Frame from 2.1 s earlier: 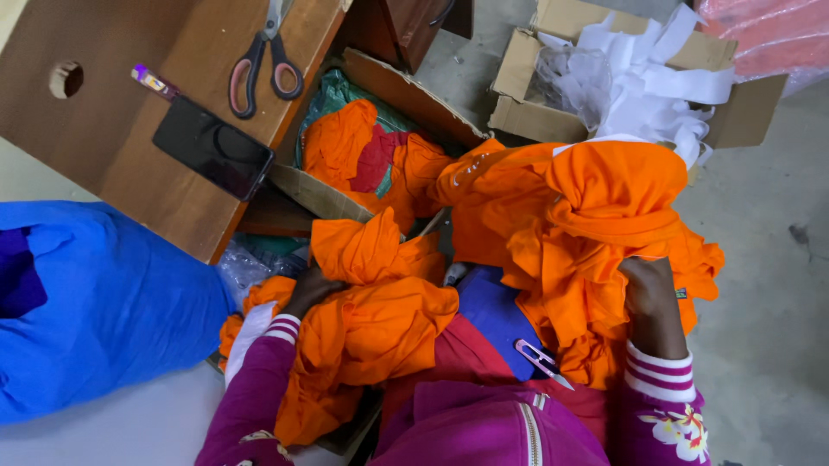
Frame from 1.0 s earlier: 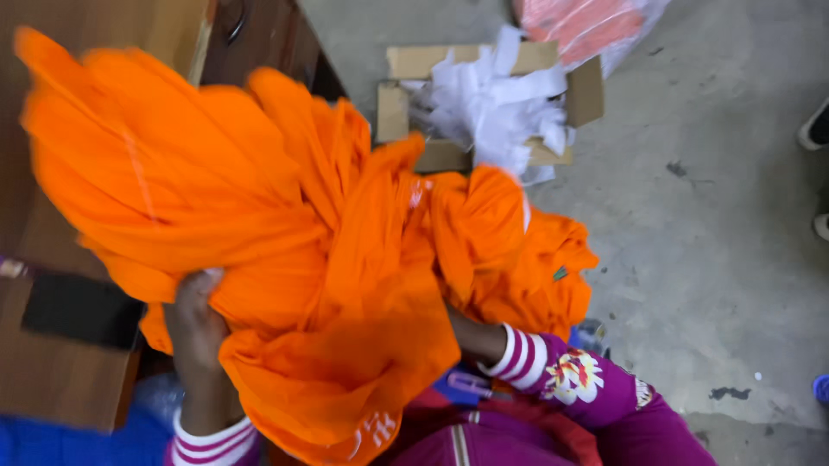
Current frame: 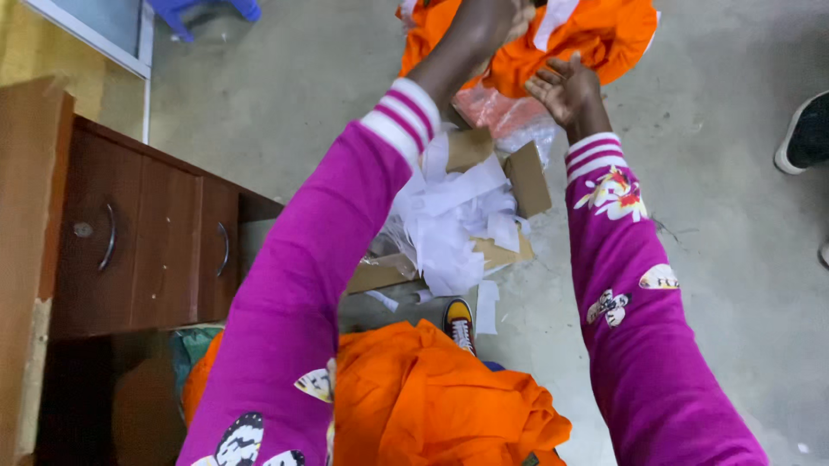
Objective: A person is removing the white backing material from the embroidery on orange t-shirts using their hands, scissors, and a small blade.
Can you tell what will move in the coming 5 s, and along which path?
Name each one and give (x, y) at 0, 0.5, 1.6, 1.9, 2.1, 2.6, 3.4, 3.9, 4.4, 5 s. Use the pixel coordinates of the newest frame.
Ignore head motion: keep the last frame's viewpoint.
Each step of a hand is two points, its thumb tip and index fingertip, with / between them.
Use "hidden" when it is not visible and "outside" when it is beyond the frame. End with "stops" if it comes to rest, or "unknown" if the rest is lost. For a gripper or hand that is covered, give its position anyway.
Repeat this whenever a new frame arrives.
bundle of orange t-shirts: (557, 36) (469, 96) stops
small bundle of orange t-shirts: hidden hidden outside outside outside outside outside (409, 329) (432, 254) (456, 177)
orange embroidered t-shirt: (440, 401) (440, 401) (440, 401) (440, 401) (440, 401) (440, 401) (440, 401) (440, 401) (440, 401) (449, 463)
right hand: (578, 46)/(557, 68) (531, 349)/(512, 343) outside/(491, 463) outside outside outside outside (455, 340)/(433, 310) unknown

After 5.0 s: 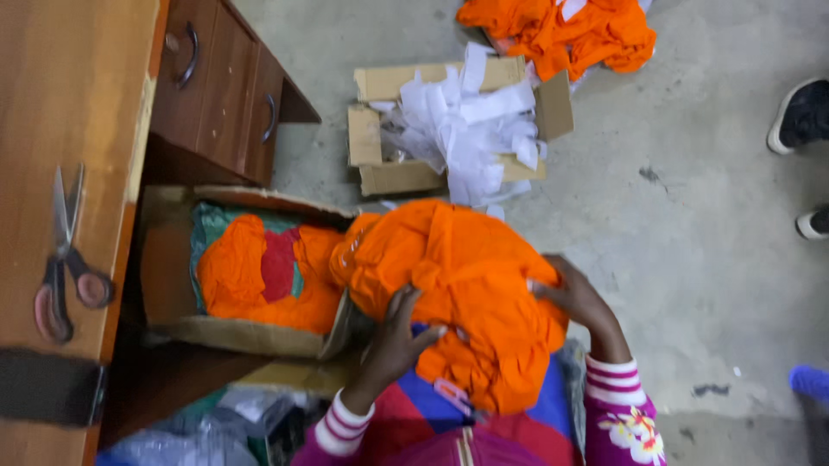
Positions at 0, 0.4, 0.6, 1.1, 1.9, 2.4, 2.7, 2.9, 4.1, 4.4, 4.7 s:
orange embroidered t-shirt: (466, 298) (477, 309) (483, 321) (479, 307) (471, 308) (481, 312) (469, 303) (468, 298) (480, 305) (460, 298) (473, 290)
white backing sheet: hidden hidden hidden hidden hidden (444, 355) (446, 383) (443, 369) (453, 320) (464, 376) (446, 360)
left hand: (441, 334)/(423, 295) (437, 333)/(408, 297) (482, 373)/(426, 297) (459, 379)/(428, 322) (450, 375)/(447, 350) (414, 338)/(413, 314) (446, 381)/(434, 332) (438, 360)/(433, 328) (430, 371)/(433, 373) outside (404, 401)/(422, 391)
right hand: (531, 285)/(529, 270) (571, 303)/(568, 308) (559, 313)/(531, 297) (613, 294)/(610, 294) (473, 362)/(474, 339) (440, 423)/(430, 398) (468, 351)/(464, 358) (453, 343)/(454, 326) (482, 328)/(473, 324) (499, 343)/(495, 340) (478, 366)/(480, 367)

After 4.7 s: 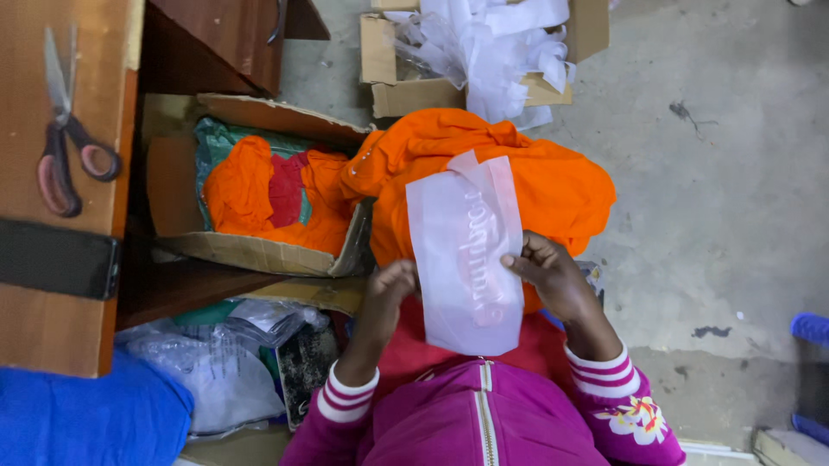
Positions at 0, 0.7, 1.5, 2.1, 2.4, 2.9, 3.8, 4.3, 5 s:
orange embroidered t-shirt: (499, 188) (499, 190) (494, 192) (506, 197) (504, 197) (489, 185) (478, 192) (479, 186) (479, 184)
white backing sheet: (466, 256) (470, 256) (452, 242) (467, 247) (458, 246) (473, 256) (485, 262) (506, 256) (510, 255)
left hand: (421, 294)/(440, 287) (478, 259)/(464, 279) (388, 341)/(368, 318) (326, 241)/(334, 255) (475, 258)/(462, 234) (486, 283)/(468, 244) (495, 277)/(477, 256) (514, 282)/(507, 276) (519, 266)/(492, 230)
right hand: (500, 262)/(501, 263) (463, 266)/(470, 256) (476, 241)/(489, 243) (484, 246)/(482, 234) (475, 289)/(475, 277) (497, 283)/(495, 282) (525, 280)/(520, 274) (520, 282)/(514, 281) (530, 261)/(521, 271)

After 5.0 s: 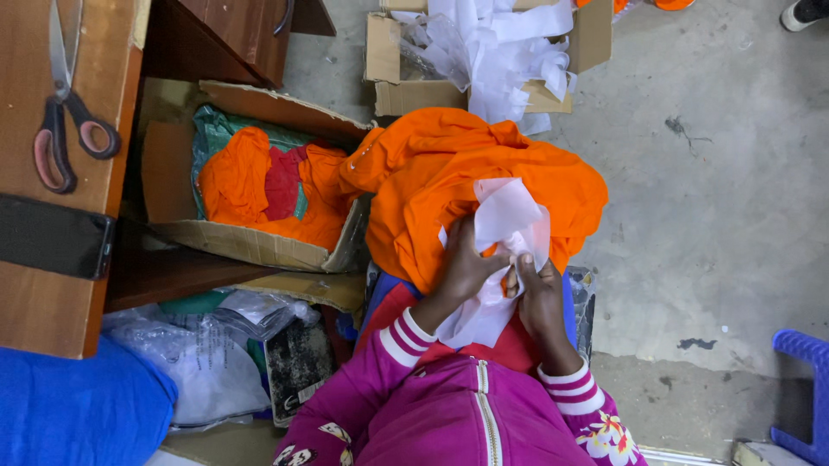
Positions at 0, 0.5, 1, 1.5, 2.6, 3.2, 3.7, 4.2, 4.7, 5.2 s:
orange embroidered t-shirt: (477, 181) (471, 183) (469, 180) (475, 200) (476, 184) (464, 213) (470, 210) stops
white backing sheet: (505, 252) (517, 247) (507, 249) (517, 226) (515, 206) (488, 182) (490, 202) (500, 191) (495, 194) (485, 215)
large scissors with black and pink handles: (64, 98) (64, 98) (64, 98) (64, 98) (64, 98) (64, 98) (72, 93) (329, 304) (415, 333) (439, 305)
left hand: (514, 264)/(488, 227) (517, 263)/(504, 248) (510, 261)/(500, 252) (433, 190)/(437, 193) (456, 275)/(463, 278) (149, 198)/(156, 196) (106, 138)/(77, 170) (366, 310)/(367, 307) (406, 381)/(398, 378) (424, 359)/(414, 352)
right hand: (525, 259)/(515, 269) (527, 261)/(519, 267) (528, 266)/(522, 276) (532, 243)/(535, 243) (464, 262)/(479, 237) (509, 242)/(515, 226) (505, 260)/(491, 246) (495, 240)/(482, 239) (494, 247)/(481, 239) (471, 286)/(458, 293)

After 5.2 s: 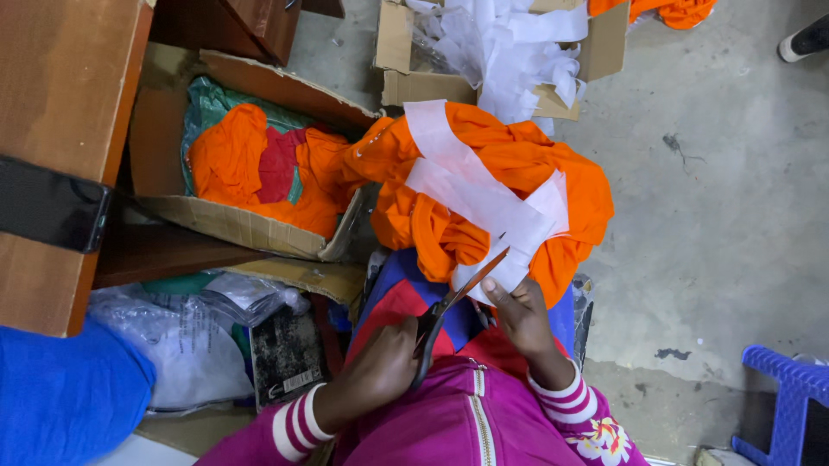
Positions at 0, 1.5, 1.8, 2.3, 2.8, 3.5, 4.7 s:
orange embroidered t-shirt: (492, 207) (506, 192) (547, 208) (540, 185) (492, 198) (467, 182) (475, 201)
white backing sheet: (505, 217) (504, 265) (507, 227) (476, 203) (484, 208) (549, 214) (569, 214)
large scissors with black and pink handles: (447, 304) (561, 146) (470, 90) (333, 115) (366, 215) (507, 243) (450, 321)
left hand: (428, 358)/(418, 350) (534, 208)/(526, 184) (505, 146)/(494, 130) (436, 163)/(419, 151) (431, 254)/(416, 234) (505, 295)/(488, 268) (427, 372)/(420, 363)
right hand: (485, 289)/(471, 294) (539, 370)/(548, 403) (522, 350)/(521, 372) (516, 257)/(510, 265) (530, 193)/(530, 185) (486, 247)/(489, 243) (551, 242)/(550, 278)

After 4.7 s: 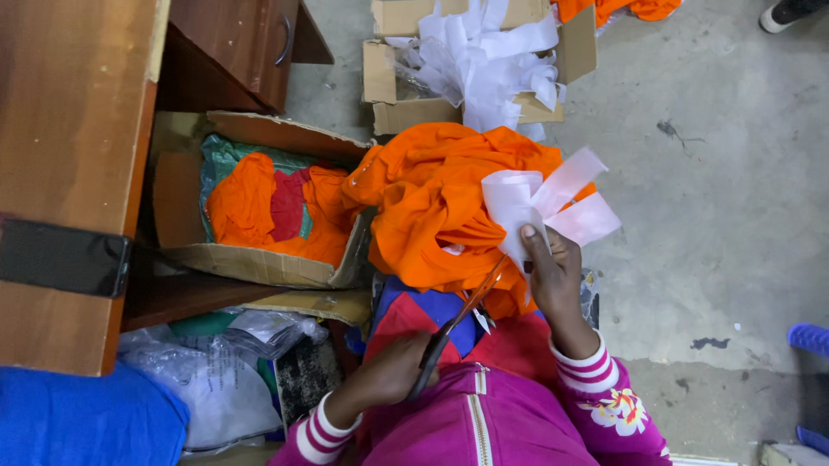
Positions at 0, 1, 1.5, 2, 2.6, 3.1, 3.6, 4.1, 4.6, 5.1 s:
orange embroidered t-shirt: (453, 207) (460, 209) (462, 201) (465, 203) (469, 203) (465, 205) (466, 206) (470, 209) stops
white backing sheet: (541, 207) (544, 222) (534, 247) (539, 249) (536, 269) (538, 273) (530, 279) (534, 290) (527, 302) (536, 316)
large scissors with black and pink handles: (451, 326) (466, 309) (461, 297) (441, 308) (413, 359) (424, 350) (428, 347) (438, 341) stops
left hand: (436, 379)/(428, 371) (458, 364)/(449, 356) (453, 346)/(439, 340) (404, 352)/(402, 337) (379, 399)/(381, 389) (402, 395)/(392, 385) (402, 397)/(396, 385) (426, 387)/(407, 374) (427, 391)/(418, 380) (413, 385)/(408, 375)
right hand: (528, 236)/(534, 271) (535, 238)/(524, 272) (502, 278)/(490, 298) (519, 286)/(514, 303) (489, 298)/(516, 328) (496, 306)/(513, 329) (487, 317)/(505, 338) (486, 331)/(481, 320) (459, 346)/(458, 351) (469, 364)/(462, 355)

